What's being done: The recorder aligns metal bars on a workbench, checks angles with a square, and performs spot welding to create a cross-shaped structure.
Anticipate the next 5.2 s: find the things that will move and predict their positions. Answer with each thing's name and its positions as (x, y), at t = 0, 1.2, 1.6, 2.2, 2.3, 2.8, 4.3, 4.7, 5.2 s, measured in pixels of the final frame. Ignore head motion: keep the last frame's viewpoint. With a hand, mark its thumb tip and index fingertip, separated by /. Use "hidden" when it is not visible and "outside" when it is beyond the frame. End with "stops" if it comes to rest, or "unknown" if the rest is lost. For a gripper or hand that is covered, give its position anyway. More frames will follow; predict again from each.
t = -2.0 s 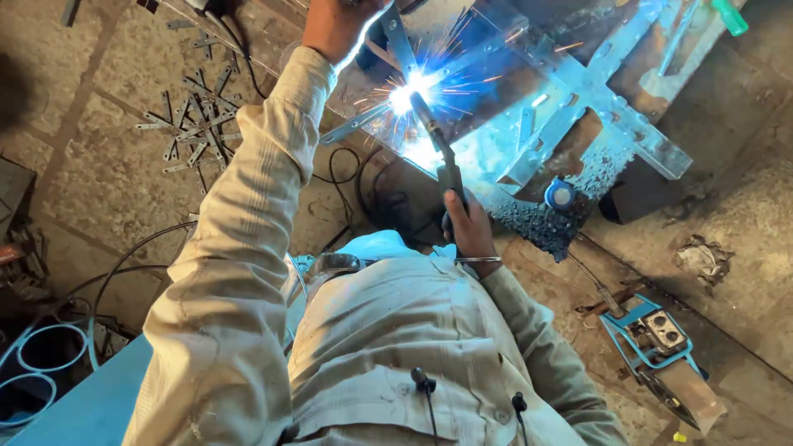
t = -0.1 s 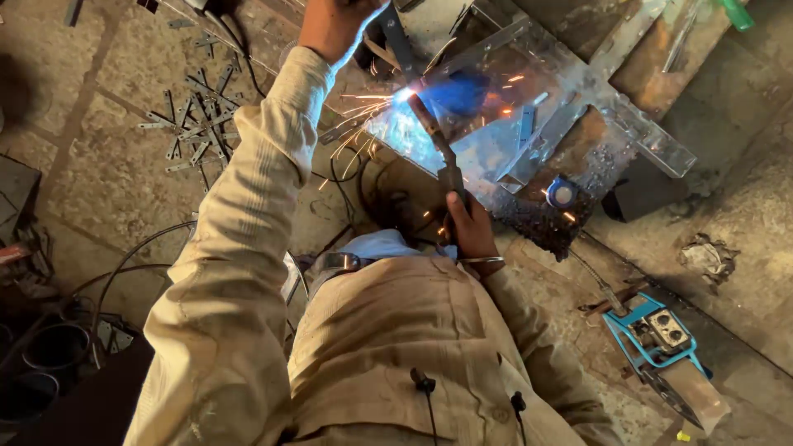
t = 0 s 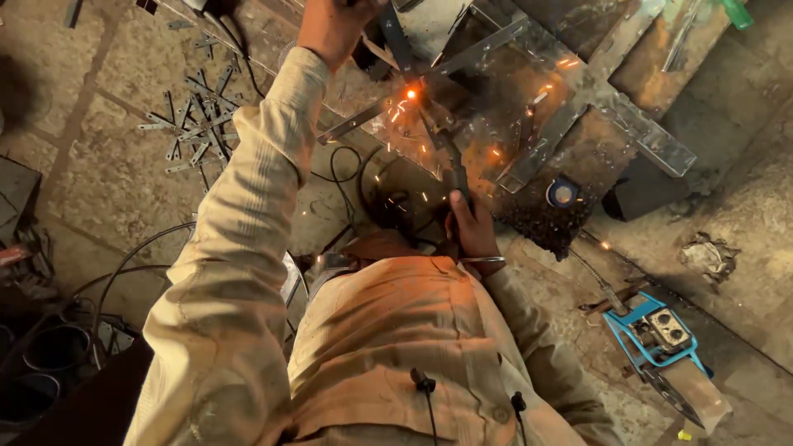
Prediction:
welding torch: (451, 161) (577, 214) (708, 225) (613, 150) (621, 145) hidden hidden hidden hidden
flat metal bar cross with holes: (411, 92) hidden (413, 113) (520, 102) (531, 101) (497, 118) (592, 67) stops
right hand: (455, 191)/(447, 199) (556, 226)/(540, 228) (713, 210)/(688, 216) (640, 140)/(634, 143) (649, 135)/(646, 134) (588, 64)/(568, 86) (729, 156)/(701, 165) stops

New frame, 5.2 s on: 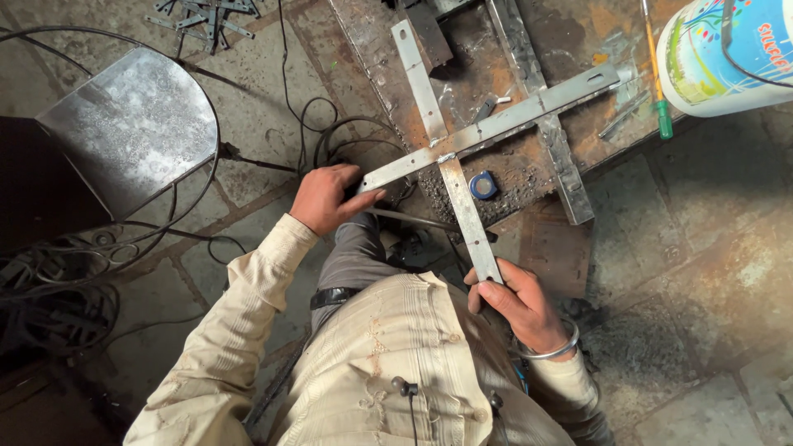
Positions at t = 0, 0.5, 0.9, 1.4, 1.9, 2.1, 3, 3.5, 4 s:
flat metal bar cross with holes: (444, 149) (464, 138) (507, 126) (555, 120) (490, 103) (411, 112) (272, 66) outside outside
left hand: (382, 198)/(356, 189) (398, 177)/(354, 173) (420, 169)/(370, 160) (447, 165)/(394, 156) (417, 167)/(370, 168) (378, 179)/(339, 192) (305, 109)/(313, 118) (276, 48)/(284, 54) outside
right hand: (483, 284)/(470, 283) (496, 313)/(492, 269) (555, 313)/(547, 285) (586, 317)/(583, 304) (602, 271)/(550, 251) (532, 226)/(514, 222) (496, 135)/(487, 128) (480, 85)/(472, 83) outside

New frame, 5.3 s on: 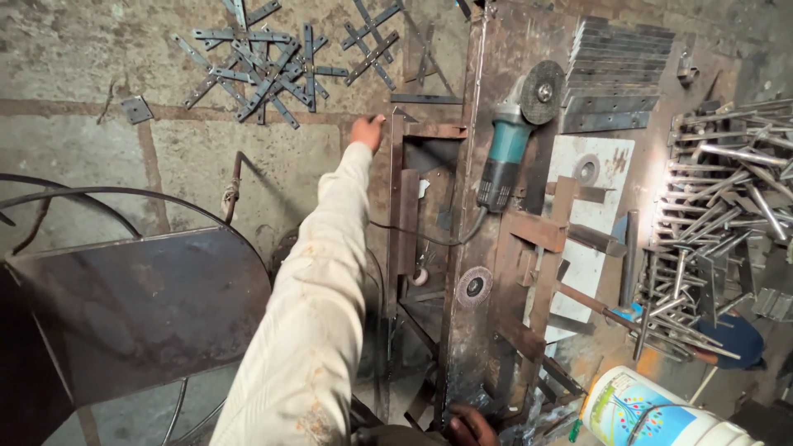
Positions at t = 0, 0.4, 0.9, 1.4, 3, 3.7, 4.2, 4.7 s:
left hand: (380, 116)/(369, 123) (331, 260)/(321, 261) (328, 268)/(316, 262) (401, 333)/(401, 310) unknown
right hand: (455, 421)/(451, 410) (455, 445)/(449, 429) outside outside outside outside outside outside

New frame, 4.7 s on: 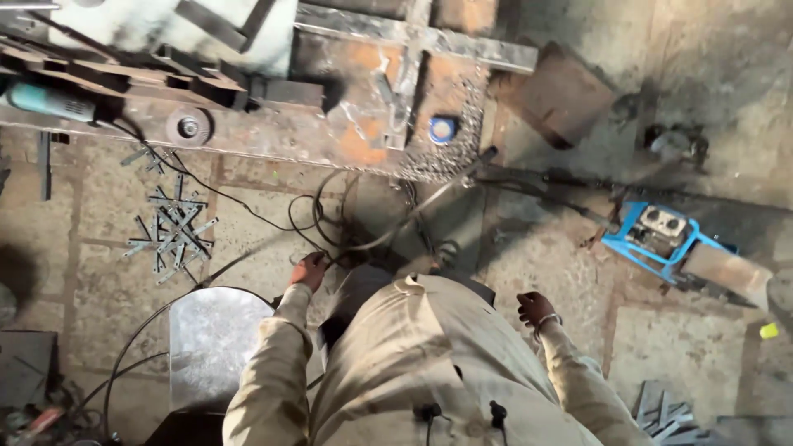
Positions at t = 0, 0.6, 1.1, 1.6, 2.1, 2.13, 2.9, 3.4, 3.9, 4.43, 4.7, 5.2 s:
square tube cross jig: (415, 37) (415, 37) (415, 37) outside outside outside outside (516, 25) (374, 322) (281, 413) (207, 429) outside
left hand: (325, 261)/(324, 253) (320, 289)/(319, 290) (349, 257)/(345, 257) (405, 273)/(398, 276) (409, 139)/(393, 143) (411, 129)/(392, 133) (436, 6)/(389, 1) (470, 103)/(408, 95) (467, 423)/outside outside (511, 426)/(512, 429) (507, 394)/(513, 391)
right hand: (517, 294)/(517, 298) (510, 226)/(515, 227) (574, 71)/(578, 77) (563, 41)/(554, 50) outside/(599, 1) outside (560, 41)/(559, 33) (576, 98)/(578, 82) (476, 243)/(461, 225) (419, 359)/(404, 342) (355, 374)/(347, 355) (203, 419)/(202, 401)

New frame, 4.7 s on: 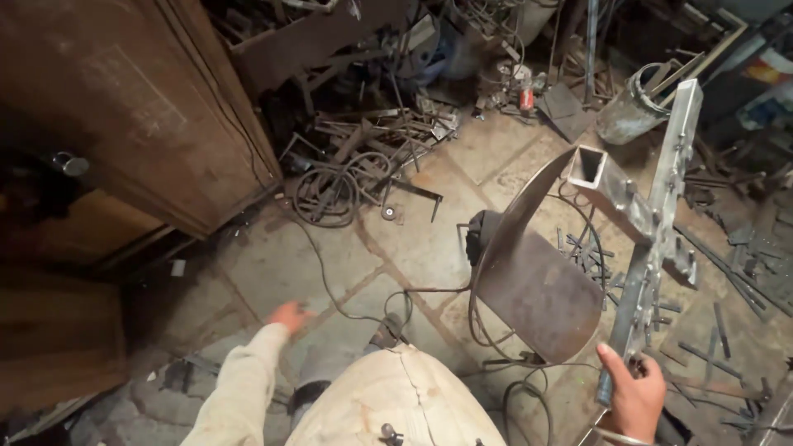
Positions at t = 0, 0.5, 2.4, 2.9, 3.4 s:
square tube cross jig: (657, 238) (734, 173) (578, 187) (729, 250) (608, 269)
left hand: (314, 316)/(301, 307) (331, 340)/(316, 340) (402, 315)/(382, 299) unknown
right hand: (605, 353)/(614, 359) (716, 275)/(715, 281) (630, 244)/(628, 254) (753, 330)/(731, 331) (647, 363)/(640, 349)

